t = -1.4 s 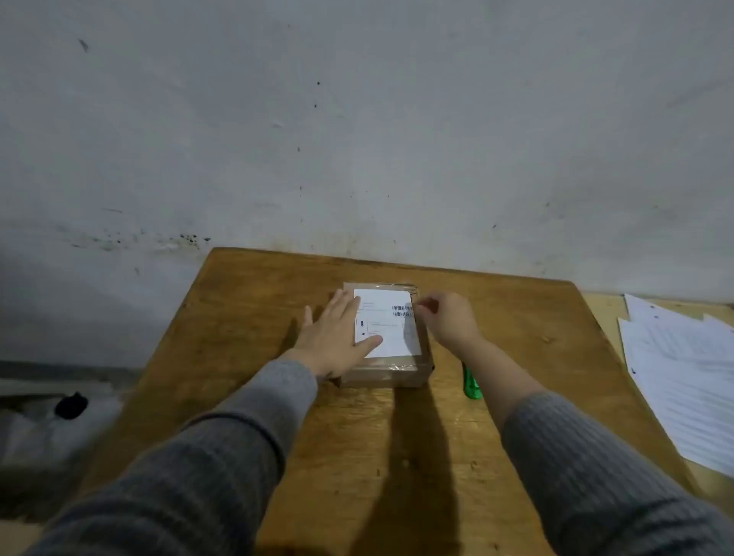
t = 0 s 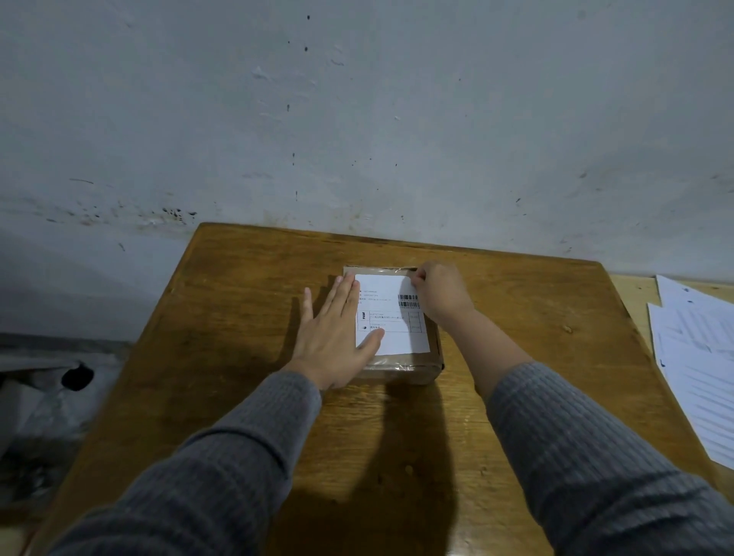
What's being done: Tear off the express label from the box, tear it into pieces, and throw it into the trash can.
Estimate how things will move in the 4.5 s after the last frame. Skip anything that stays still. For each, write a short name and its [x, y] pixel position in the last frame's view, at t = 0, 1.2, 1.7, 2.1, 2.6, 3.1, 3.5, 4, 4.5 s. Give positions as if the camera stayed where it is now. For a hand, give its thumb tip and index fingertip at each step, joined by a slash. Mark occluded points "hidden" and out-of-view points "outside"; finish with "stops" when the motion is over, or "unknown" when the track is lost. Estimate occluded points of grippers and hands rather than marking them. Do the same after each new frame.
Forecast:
white shipping label: [390, 314] [393, 315] [394, 322] [418, 306] [458, 388] [411, 511] outside outside outside
brown cardboard box: [391, 327] [390, 327] [391, 329] [390, 335] [379, 315] stops
left hand: [382, 323]/[354, 274] [391, 331]/[356, 272] [400, 364]/[357, 286] [400, 359]/[355, 288] [460, 328]/[458, 326] [415, 418]/[425, 429] outside outside outside
right hand: [419, 273]/[415, 282] [403, 281]/[401, 277] [406, 283]/[404, 289] [452, 259]/[445, 270] [482, 326]/[475, 333] [424, 426]/[428, 431] outside outside outside

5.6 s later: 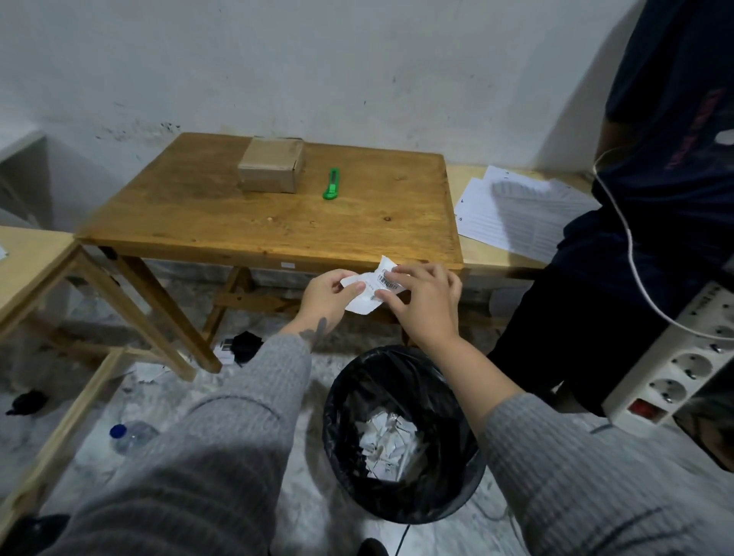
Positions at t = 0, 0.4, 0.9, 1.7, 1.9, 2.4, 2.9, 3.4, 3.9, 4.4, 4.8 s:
white shipping label: [370, 285] [364, 274] [357, 265] [365, 279] [363, 288] [367, 308] [374, 316] [416, 321] [421, 392] hidden hidden
left hand: [362, 282]/[365, 281] [350, 271]/[353, 270] [346, 267]/[347, 264] [360, 276]/[361, 269] [363, 269]/[361, 274] [371, 278]/[370, 290] [375, 296]/[378, 301] [377, 299]/[379, 304] [431, 357]/[429, 362] [390, 316]/[393, 313] [311, 202]/[316, 200]
right hand: [379, 286]/[387, 270] [378, 273]/[378, 256] [374, 263]/[372, 248] [373, 269]/[368, 260] [372, 269]/[369, 269] [373, 282]/[375, 291] [389, 309]/[387, 316] [430, 307]/[421, 301] [430, 363]/[427, 356] [409, 320]/[405, 315] [331, 203]/[332, 202]

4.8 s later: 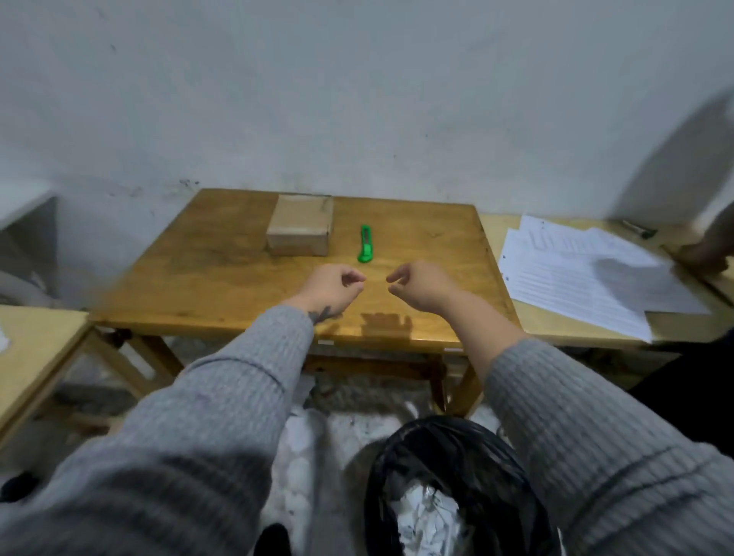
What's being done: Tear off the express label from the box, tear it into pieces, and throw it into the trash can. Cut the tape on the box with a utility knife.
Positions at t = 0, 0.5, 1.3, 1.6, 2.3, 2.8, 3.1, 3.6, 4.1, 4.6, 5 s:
green utility knife: [366, 243] [366, 243] [366, 211] [354, 194] [309, 186] [307, 184] [309, 185] [309, 186] [331, 189] [347, 185] [333, 205]
left hand: [364, 284]/[366, 279] [297, 222]/[305, 223] [311, 206]/[302, 195] [313, 205]/[300, 192] [308, 210]/[279, 194] [310, 211]/[278, 195] [311, 212]/[279, 196] [311, 214]/[279, 197] [309, 212]/[279, 196] [311, 212]/[280, 195] [292, 236]/[281, 203]
right hand: [386, 284]/[384, 281] [343, 226]/[342, 227] [362, 216]/[371, 207] [348, 202]/[355, 184] [320, 185]/[309, 178] [317, 179]/[305, 175] [317, 180]/[306, 176] [318, 181]/[306, 177] [341, 183]/[330, 180] [356, 183]/[348, 176] [338, 206]/[332, 206]

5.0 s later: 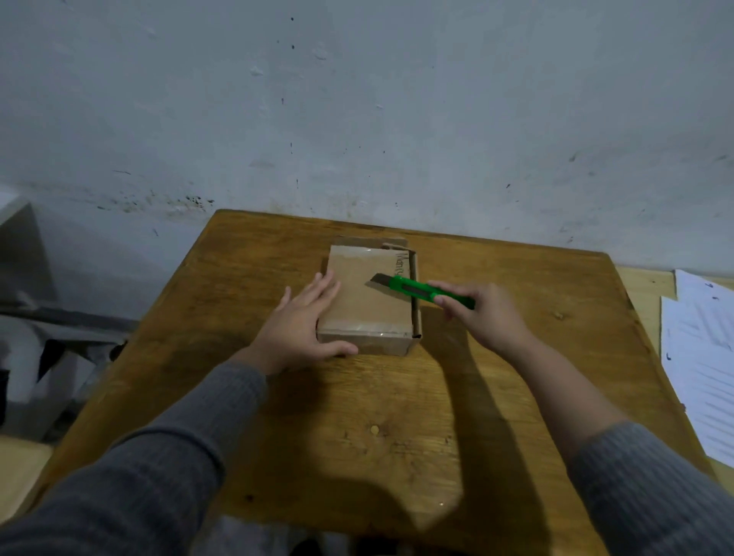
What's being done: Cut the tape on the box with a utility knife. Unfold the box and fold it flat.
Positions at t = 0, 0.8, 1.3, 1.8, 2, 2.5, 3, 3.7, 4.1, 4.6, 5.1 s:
brown cardboard box: [369, 297] [363, 300] [364, 300] [365, 301] [368, 300] [368, 300] [368, 299] [373, 296] [374, 294] [373, 296] [373, 316]
green utility knife: [427, 292] [370, 334] [379, 333] [390, 332] [392, 331] [423, 331] [480, 333] [541, 293] [523, 305] [525, 313] [525, 313]
left hand: [359, 345]/[339, 273] [346, 345]/[336, 276] [343, 343]/[335, 278] [355, 348]/[346, 272] [368, 348]/[367, 280] [367, 347]/[368, 281] [392, 348]/[391, 283] [403, 308]/[389, 263] [403, 310]/[389, 264] [403, 310]/[389, 264] [392, 342]/[387, 279]
right hand: [437, 298]/[427, 299] [384, 344]/[371, 321] [396, 336]/[380, 316] [406, 334]/[391, 314] [416, 331]/[396, 313] [448, 332]/[429, 317] [495, 339]/[481, 321] [525, 306]/[548, 296] [519, 313]/[538, 311] [409, 275]/[406, 259] [438, 327]/[443, 308]

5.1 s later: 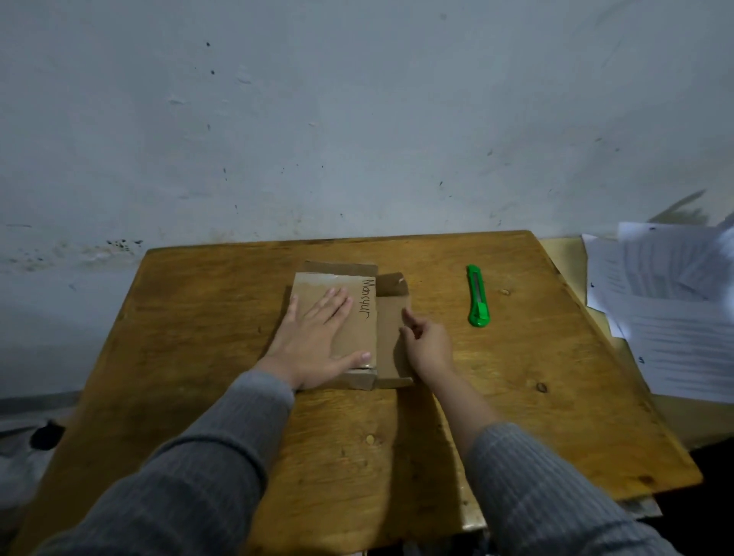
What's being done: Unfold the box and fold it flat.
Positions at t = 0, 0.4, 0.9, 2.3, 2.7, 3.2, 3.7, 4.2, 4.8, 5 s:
brown cardboard box: [344, 328] [338, 328] [334, 330] [344, 328] [349, 333] [324, 368] [318, 364] [324, 353] [328, 340] [331, 345]
left hand: [370, 348]/[352, 289] [358, 350]/[339, 290] [357, 350]/[340, 293] [334, 342]/[337, 295] [339, 328]/[324, 281] [297, 370]/[260, 308] [288, 370]/[255, 307] [296, 316]/[238, 259] [296, 301]/[253, 245] [303, 307]/[262, 259]
right hand: [407, 325]/[407, 306] [384, 335]/[401, 315] [409, 355]/[411, 324] [384, 276]/[372, 261] [420, 304]/[418, 286] [397, 381]/[423, 348] [374, 348]/[364, 322] [375, 255]/[379, 247] [387, 247]/[377, 222] [392, 243]/[378, 221]

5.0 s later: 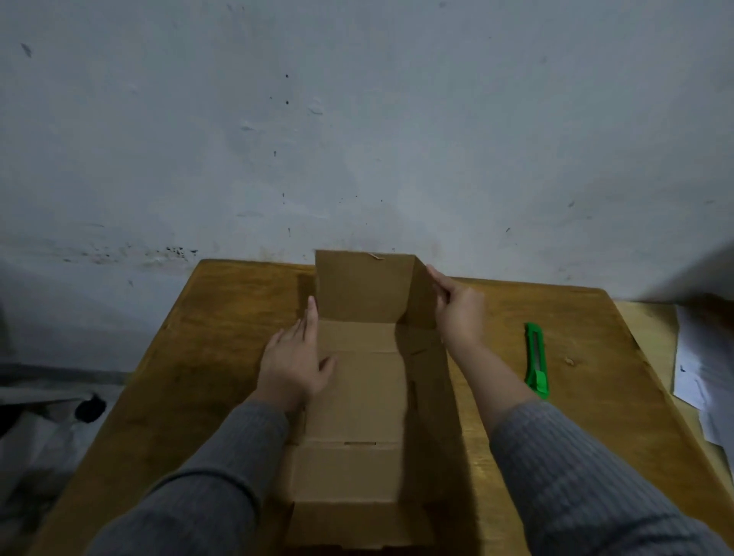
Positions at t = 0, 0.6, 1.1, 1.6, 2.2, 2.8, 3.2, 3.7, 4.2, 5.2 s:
brown cardboard box: [365, 395] [368, 429] [371, 424] [361, 429] [350, 427] [360, 424] [362, 405] [364, 383] [361, 395] [359, 393]
left hand: [340, 348]/[306, 292] [342, 400]/[315, 354] [336, 382]/[320, 350] [290, 426]/[284, 377] [237, 438]/[215, 396] [329, 450]/[294, 381] [337, 427]/[304, 366] [340, 403]/[309, 358] [347, 450]/[309, 370] [354, 318]/[347, 274]
right hand: [445, 292]/[433, 265] [398, 335]/[437, 296] [396, 348]/[416, 314] [329, 459]/[370, 402] [321, 457]/[355, 401] [432, 344]/[448, 322] [436, 301]/[444, 285] [449, 310]/[462, 294] [449, 322]/[464, 300] [442, 302]/[449, 267]

